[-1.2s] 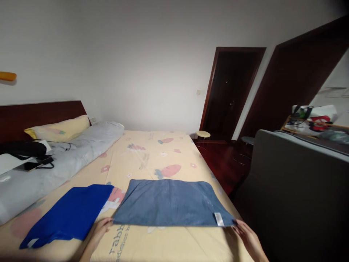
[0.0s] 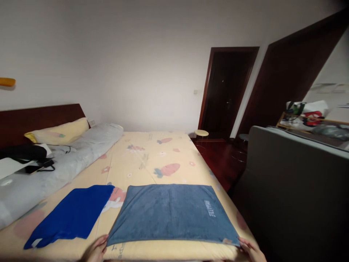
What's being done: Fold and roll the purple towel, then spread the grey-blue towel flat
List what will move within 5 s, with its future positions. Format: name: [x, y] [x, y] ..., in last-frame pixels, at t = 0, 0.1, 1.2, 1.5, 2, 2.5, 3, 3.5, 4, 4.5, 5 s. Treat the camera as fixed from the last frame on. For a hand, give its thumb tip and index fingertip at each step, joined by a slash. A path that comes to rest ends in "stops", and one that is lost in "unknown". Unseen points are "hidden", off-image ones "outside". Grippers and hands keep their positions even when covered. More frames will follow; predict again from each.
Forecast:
right hand: [239, 241]/[239, 238] [240, 242]/[239, 239] [193, 248]/[185, 239] [192, 250]/[186, 245] [209, 243]/[205, 236] [211, 235]/[210, 238] [197, 219]/[193, 215] [184, 217]/[183, 207] [175, 197]/[176, 190] [172, 198]/[172, 191] [197, 194]/[200, 189]

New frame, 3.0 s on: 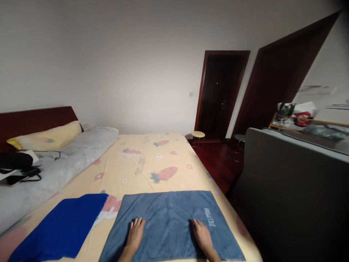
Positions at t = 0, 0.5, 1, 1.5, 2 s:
left hand: [140, 228]/[145, 222] [150, 234]/[156, 217] [162, 210]/[163, 199] [169, 210]/[169, 198] [141, 201]/[139, 193]
right hand: [196, 226]/[191, 222] [182, 225]/[181, 215] [172, 204]/[173, 196] [170, 205]/[169, 197] [195, 199]/[198, 193]

